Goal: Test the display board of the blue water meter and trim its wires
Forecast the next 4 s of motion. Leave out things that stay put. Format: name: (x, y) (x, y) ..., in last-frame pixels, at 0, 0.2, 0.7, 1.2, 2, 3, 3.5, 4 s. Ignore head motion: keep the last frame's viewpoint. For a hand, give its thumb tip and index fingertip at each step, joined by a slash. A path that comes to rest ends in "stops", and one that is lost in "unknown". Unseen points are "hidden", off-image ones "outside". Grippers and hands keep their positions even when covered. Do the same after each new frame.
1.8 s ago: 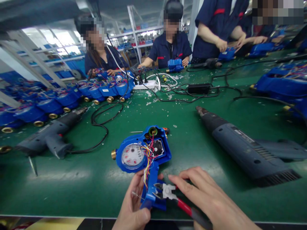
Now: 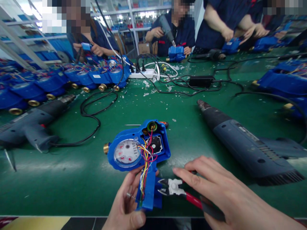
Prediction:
red-handled wire cutters: (186, 193) (181, 200) (177, 197) (176, 194) (177, 195) (182, 181) (172, 203) (172, 206)
left hand: (144, 215)/(143, 167) (144, 214)/(142, 168) (146, 215)/(141, 169) (146, 215)/(142, 168) (148, 214)/(142, 168) (135, 211)/(140, 171) stops
right hand: (206, 195)/(172, 175) (201, 199)/(169, 178) (197, 198)/(168, 188) (196, 193)/(169, 189) (195, 196)/(167, 186) (201, 183)/(176, 170) (186, 203)/(162, 179) (184, 201)/(168, 195)

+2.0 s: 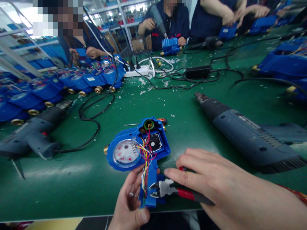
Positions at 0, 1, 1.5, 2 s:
red-handled wire cutters: (178, 190) (183, 176) (175, 198) (174, 201)
left hand: (150, 211)/(143, 166) (138, 209)/(141, 170) stops
right hand: (197, 190)/(168, 182) (202, 176)/(176, 166) (189, 197)/(162, 176) (186, 196)/(169, 191)

